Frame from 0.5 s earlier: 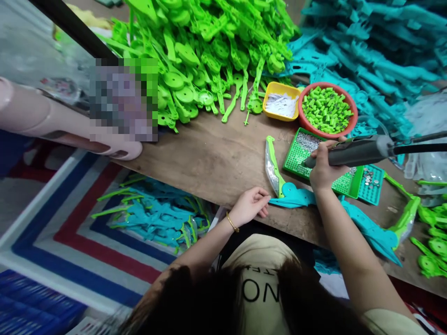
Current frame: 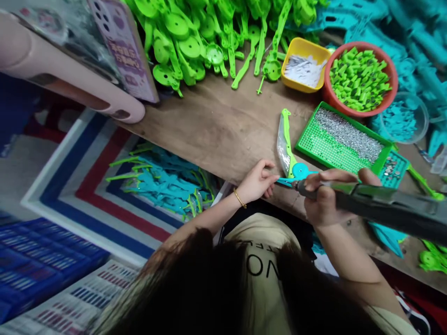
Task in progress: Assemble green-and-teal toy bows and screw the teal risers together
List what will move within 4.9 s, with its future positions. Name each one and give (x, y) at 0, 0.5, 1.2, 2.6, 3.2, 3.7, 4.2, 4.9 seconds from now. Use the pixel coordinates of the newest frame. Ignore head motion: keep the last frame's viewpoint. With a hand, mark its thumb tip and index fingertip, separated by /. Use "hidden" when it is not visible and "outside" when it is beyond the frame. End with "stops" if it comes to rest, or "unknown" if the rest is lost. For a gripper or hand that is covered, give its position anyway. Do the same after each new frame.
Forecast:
teal and green toy bow: (339, 196) (334, 190) (339, 192) (327, 188) (323, 185) (324, 187) (324, 182) (318, 182)
grey electric screwdriver: (377, 205) (389, 169) (402, 132) (395, 157) (387, 137) (403, 175) (391, 171) (399, 140)
left hand: (282, 176)/(274, 169) (281, 178)/(277, 167) (307, 189)/(302, 171) (295, 184)/(287, 165) (302, 181)/(298, 173) (303, 180)/(300, 172) (303, 181)/(300, 173) (316, 206)/(314, 170)

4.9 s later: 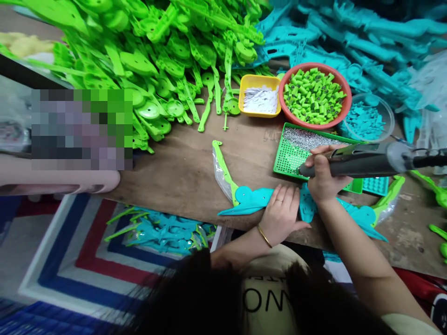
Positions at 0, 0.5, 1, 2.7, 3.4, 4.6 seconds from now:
teal and green toy bow: (307, 201) (308, 204) (307, 204) (311, 200) (294, 203) (293, 203)
grey electric screwdriver: (360, 161) (385, 200) hidden (400, 240) (398, 164) hidden
left hand: (312, 228)/(300, 190) (312, 225)/(300, 193) (314, 226)/(299, 192) (315, 224)/(308, 192) (317, 212)/(304, 198) (323, 211)/(307, 196)
right hand: (318, 156)/(331, 150) (345, 193)/(365, 181) unknown

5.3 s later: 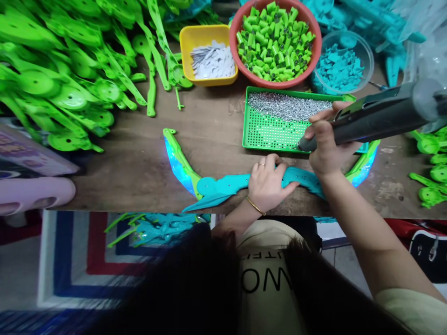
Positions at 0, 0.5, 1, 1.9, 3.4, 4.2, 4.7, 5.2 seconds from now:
teal and green toy bow: (270, 180) (269, 178) (268, 179) (268, 178) (263, 168) (264, 169) stops
grey electric screwdriver: (374, 117) (394, 181) (403, 160) (420, 122) (413, 113) outside outside (442, 120)
left hand: (298, 182)/(287, 168) (298, 182)/(286, 167) (299, 182)/(286, 167) (298, 182)/(285, 166) (290, 180)/(288, 161) (323, 197)/(322, 173) (320, 192)/(323, 173) (317, 215)/(314, 213)
right hand: (319, 125)/(335, 105) (358, 183)/(376, 156) unknown

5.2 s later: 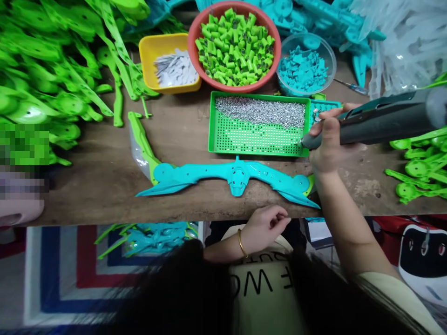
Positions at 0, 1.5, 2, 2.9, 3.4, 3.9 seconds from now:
grey electric screwdriver: (381, 121) (388, 198) (368, 116) (426, 132) (418, 255) (399, 227)
left hand: (290, 219)/(288, 217) (299, 192)/(298, 208) (297, 194)/(291, 202) (300, 198)/(292, 204) (303, 193)/(304, 205) (302, 192)/(301, 204)
right hand: (328, 118)/(342, 106) (336, 198)/(352, 170) (318, 117)/(329, 96) (358, 135)/(370, 111) (357, 242)/(389, 222) (352, 219)/(361, 190)

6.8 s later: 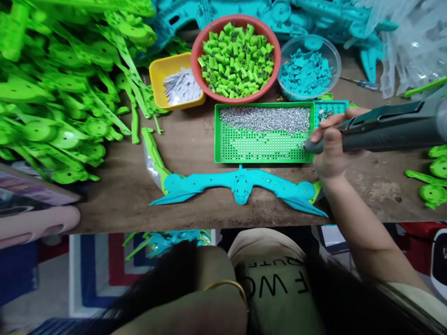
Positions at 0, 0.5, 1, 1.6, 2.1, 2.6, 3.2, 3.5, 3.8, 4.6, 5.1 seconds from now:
teal and green toy bow: (242, 184) (242, 184) (242, 184) (242, 184) (240, 188) (249, 218) (269, 197) (294, 186) (301, 229) (275, 198) (187, 204)
grey electric screwdriver: (384, 130) (427, 136) outside outside (431, 153) hidden hidden hidden hidden hidden hidden
right hand: (330, 130)/(348, 114) (361, 133)/(385, 112) outside (420, 105)/(439, 106) (356, 146)/(362, 140) (431, 266)/(421, 215) (446, 205)/outside (330, 224)/(375, 187) (261, 229)/(250, 208) unknown

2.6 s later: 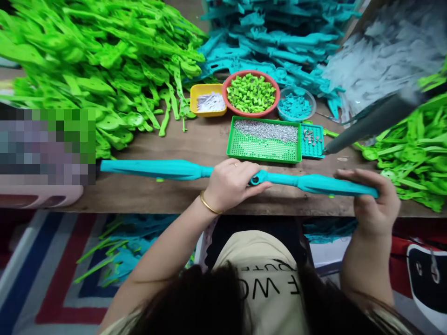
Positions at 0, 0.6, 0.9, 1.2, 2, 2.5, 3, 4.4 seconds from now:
teal and green toy bow: (254, 178) (267, 175) (285, 169) (289, 176) (271, 179) (207, 172) (199, 177) (256, 177)
left hand: (269, 185)/(257, 174) (126, 161)/(113, 144) (171, 160)/(179, 172) (201, 178)/(200, 163) (164, 188)/(173, 187) (246, 173)/(243, 152) (270, 187)/(271, 166) (247, 183)/(249, 169)
right hand: (364, 197)/(357, 173) (368, 166)/(376, 156) (307, 174)/(324, 142) (263, 181)/(258, 161) unknown

